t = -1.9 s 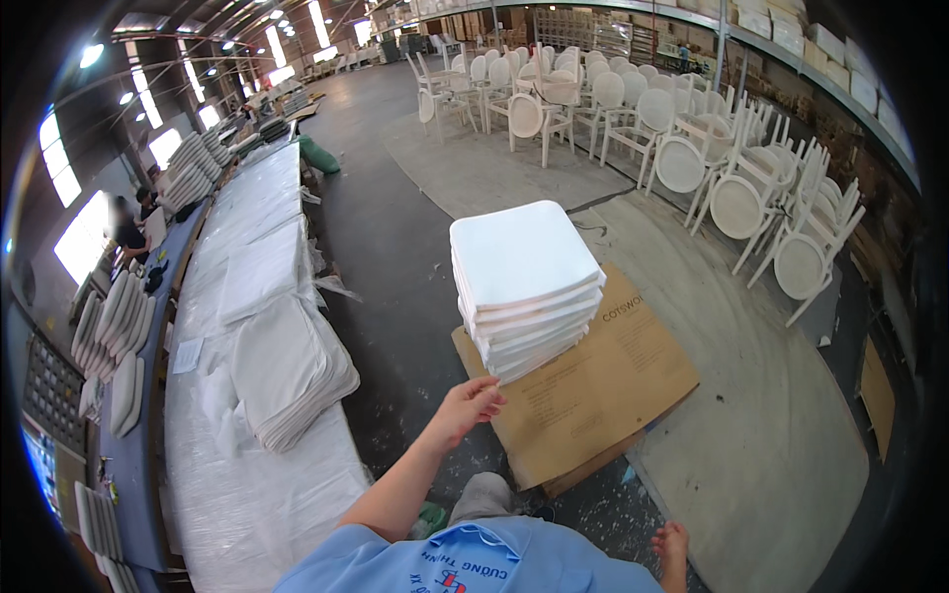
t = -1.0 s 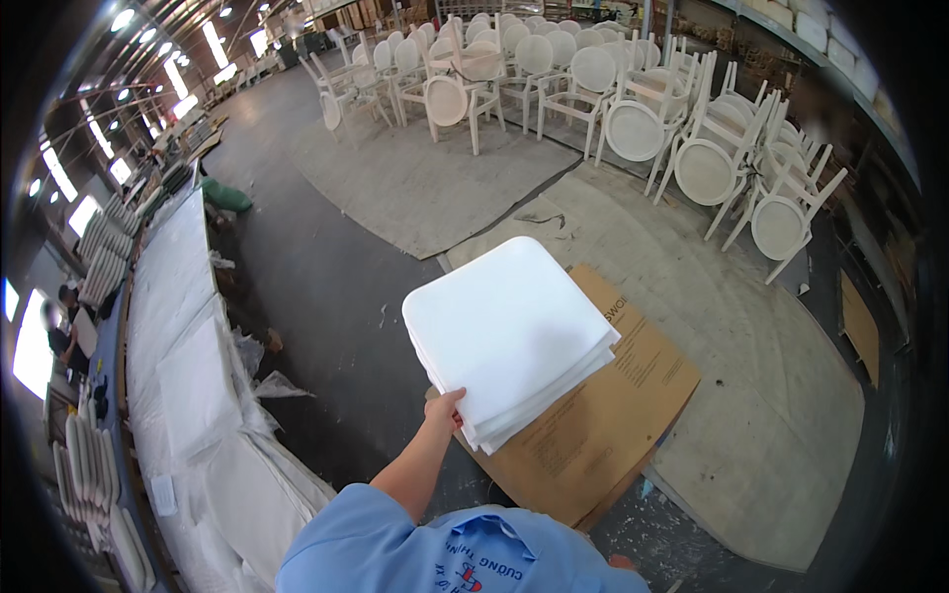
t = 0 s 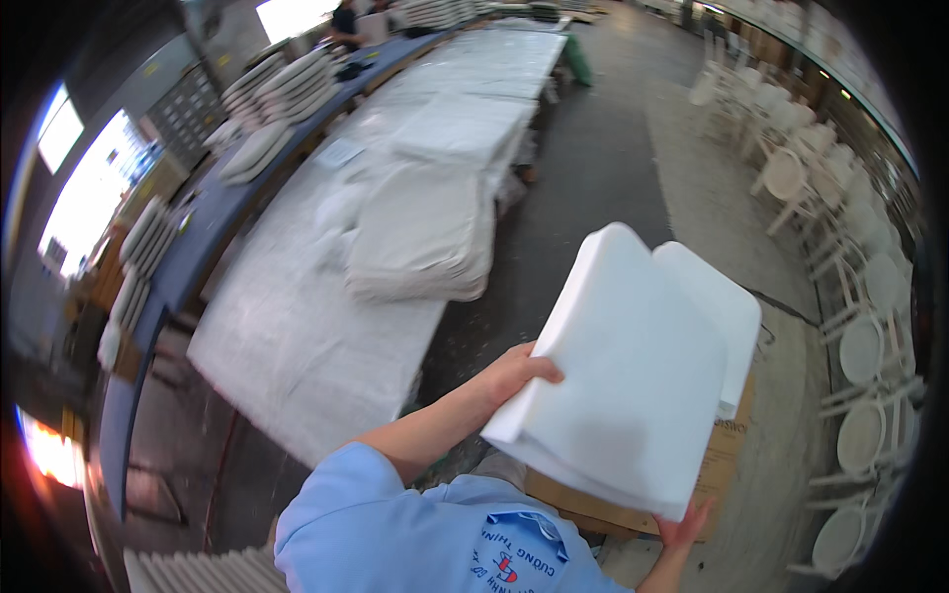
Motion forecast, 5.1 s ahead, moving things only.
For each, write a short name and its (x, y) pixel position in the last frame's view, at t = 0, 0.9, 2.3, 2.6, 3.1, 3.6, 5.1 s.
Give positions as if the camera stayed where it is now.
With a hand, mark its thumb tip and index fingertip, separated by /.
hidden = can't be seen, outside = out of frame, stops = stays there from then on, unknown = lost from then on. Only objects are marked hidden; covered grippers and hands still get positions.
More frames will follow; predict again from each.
white foam seat cushion: (620, 378) (337, 404) stops
thin strip of white batting: (335, 249) (335, 249) (305, 275) (328, 302) (318, 319) (328, 391) (329, 403)
left hand: (560, 378)/(570, 360) (334, 484)/(307, 476) (357, 385)/(363, 401) (344, 333)/(346, 340) (328, 368)/(331, 360) (338, 473)/(342, 461) (310, 365)/(319, 367)
right hand: (709, 492)/(678, 475) (408, 365)/(416, 338) (338, 314)/(331, 315) (369, 346)/(358, 353) (335, 283)/(334, 282) (321, 338)/(326, 341) (383, 311)/(381, 316)

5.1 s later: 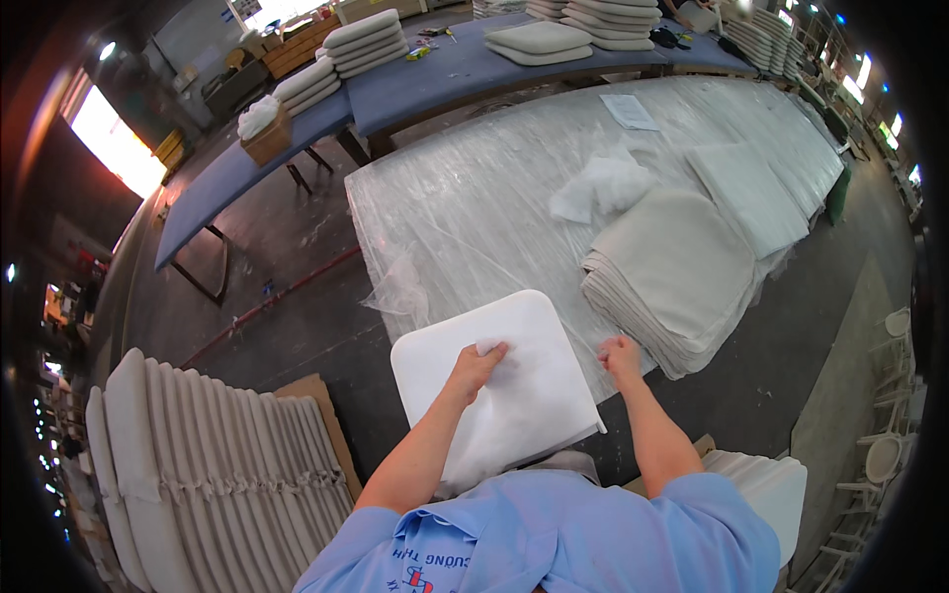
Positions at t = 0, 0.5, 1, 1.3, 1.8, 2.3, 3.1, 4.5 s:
thin strip of white batting: (497, 403) (505, 406) (503, 412) (501, 419) (473, 441) (494, 425) (491, 418) hidden
left hand: (500, 346)/(504, 349) (526, 366)/(531, 357) (521, 387)/(516, 387) (514, 386)/(513, 384) (487, 405)/(485, 392) (530, 389)/(533, 386) (486, 313)/(481, 314) (525, 336)/(501, 311)
right hand: (595, 337)/(589, 339) (527, 345)/(529, 344) (518, 375)/(516, 364) (519, 388)/(522, 382) (578, 337)/(583, 346) (559, 372)/(561, 372) (526, 312)/(533, 317) (523, 273)/(513, 272)

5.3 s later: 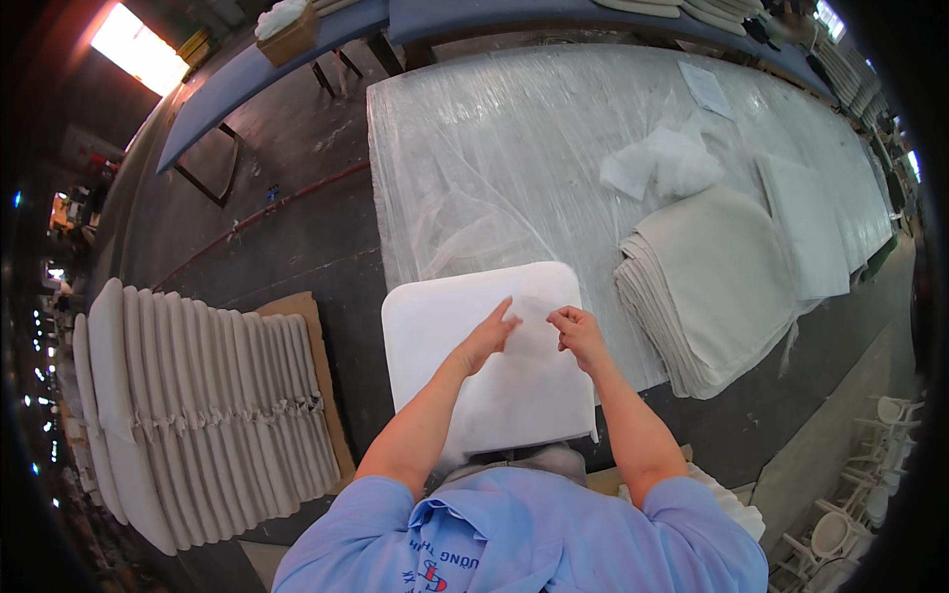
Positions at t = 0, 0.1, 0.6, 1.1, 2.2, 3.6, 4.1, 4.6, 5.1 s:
thin strip of white batting: hidden hidden hidden hidden (606, 331) (450, 387) (441, 389) (450, 391) (434, 404)
left hand: (522, 319)/(515, 301) (526, 350)/(517, 315) (534, 322)/(540, 308) (521, 363)/(522, 360) (569, 377)/(570, 326) (423, 312)/(410, 287) (429, 314)/(413, 286) (437, 310)/(407, 279) (356, 320)/(368, 315)
right hand: (551, 314)/(548, 319) (565, 310)/(563, 315) (545, 345)/(549, 345) (561, 346)/(568, 322) (636, 295)/(646, 313) (435, 296)/(441, 302) (420, 270)/(415, 267) (426, 261)/(424, 262) (424, 275)/(414, 275)

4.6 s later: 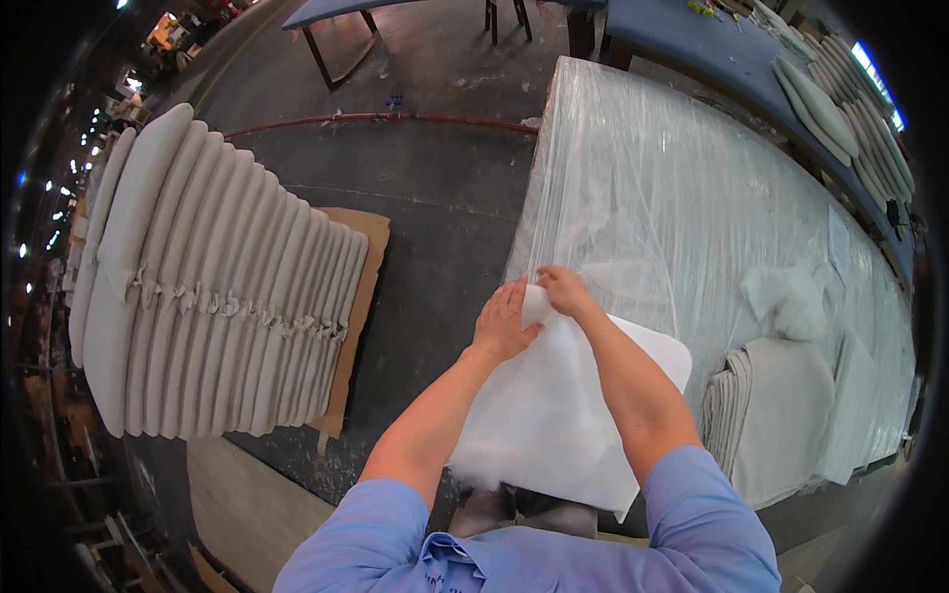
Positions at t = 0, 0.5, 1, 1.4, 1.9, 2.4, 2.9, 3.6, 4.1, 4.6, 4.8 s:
thin strip of white batting: (516, 415) (496, 423) (494, 420) (484, 429) (478, 459) (535, 456) (548, 487) (744, 335) stops
left hand: (538, 325)/(523, 278) (444, 292)/(453, 290) (480, 319)/(481, 316) (451, 346)/(451, 350) (471, 403)/(480, 405) (515, 454)/(515, 439) (553, 474)/(560, 456) (592, 486)/(591, 475) (660, 364)/(661, 355) (672, 350)/(675, 332) (664, 357)/(672, 330)
right hand: (546, 267)/(540, 265) (548, 285)/(535, 279) (513, 318)/(500, 313) (507, 318)/(495, 313) (482, 402)/(469, 382) (559, 440)/(557, 429) (563, 473)/(564, 463) (768, 326)/(763, 320) (650, 358)/(640, 344) (695, 375)/(694, 358) (674, 366)/(671, 353)

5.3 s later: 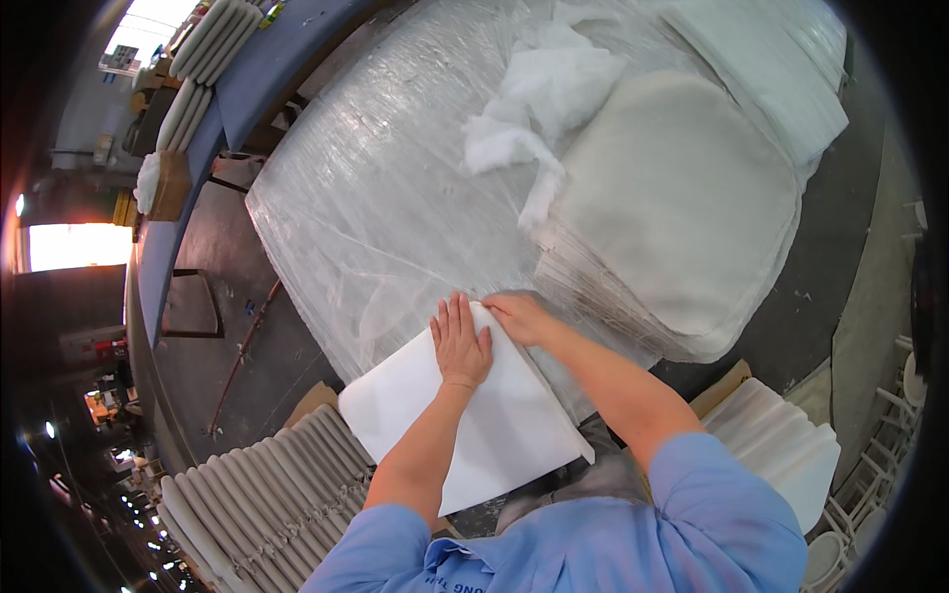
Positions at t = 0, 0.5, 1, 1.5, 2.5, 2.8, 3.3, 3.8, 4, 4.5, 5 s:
left hand: (486, 327)/(461, 294) (490, 327)/(465, 294) (491, 322)/(465, 288) (507, 502)/(508, 496) (381, 408)/(358, 385) (413, 397)/(394, 374) (417, 400)/(399, 376) (415, 397)/(399, 373) (487, 387)/(482, 367) (782, 365)/(780, 361) (820, 177)/(816, 182)
right hand: (492, 303)/(485, 296) (513, 324)/(504, 314) (619, 357)/(603, 364) (523, 492)/(509, 471) (545, 470)/(545, 467) (504, 447)/(505, 438) (488, 475)/(486, 460) (643, 494)/(643, 487) (660, 514)/(659, 511) (802, 415)/(801, 404) (815, 382)/(809, 382)

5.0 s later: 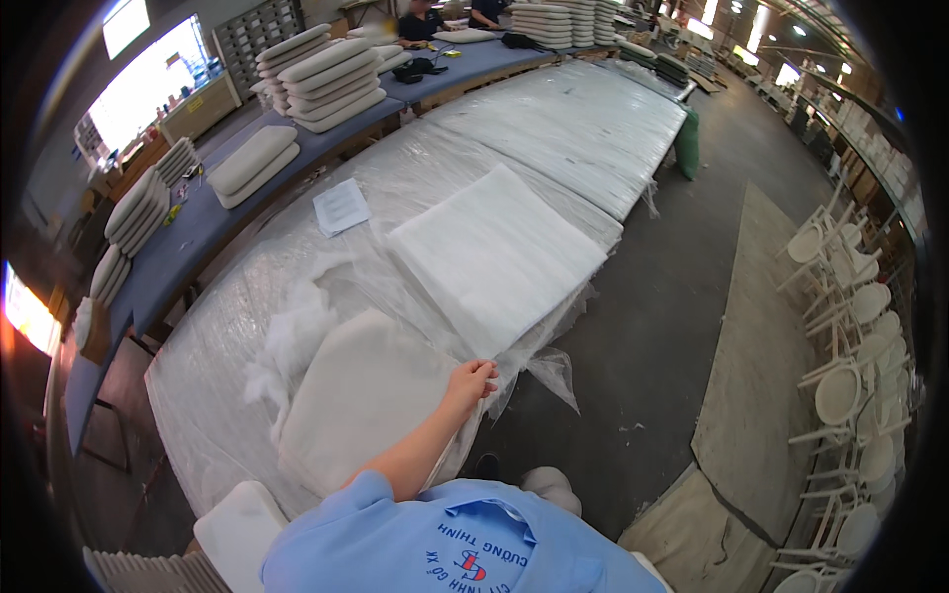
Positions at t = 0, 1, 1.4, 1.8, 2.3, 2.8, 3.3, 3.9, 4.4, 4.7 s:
white batting sheet: (497, 258) (497, 258) (497, 258) (495, 242) (510, 244) (562, 193) (546, 181) (368, 303) (213, 482) (181, 506)
left hand: (491, 364)/(497, 366) (480, 308)/(470, 312) (495, 341)/(490, 347) (507, 310)/(502, 318) (491, 330)/(489, 328) (490, 340)/(481, 338) (484, 435)/(475, 432) outside outside (224, 592)/(198, 568)
right hand: (581, 525)/(580, 524) (539, 252)/(534, 253) (496, 303)/(491, 309) (483, 312)/(489, 310) (527, 228)/(527, 231) (575, 141)/(569, 145) (540, 135)/(518, 129) (304, 329)/(286, 309) (149, 503)/(138, 473) (136, 503)/(129, 468)

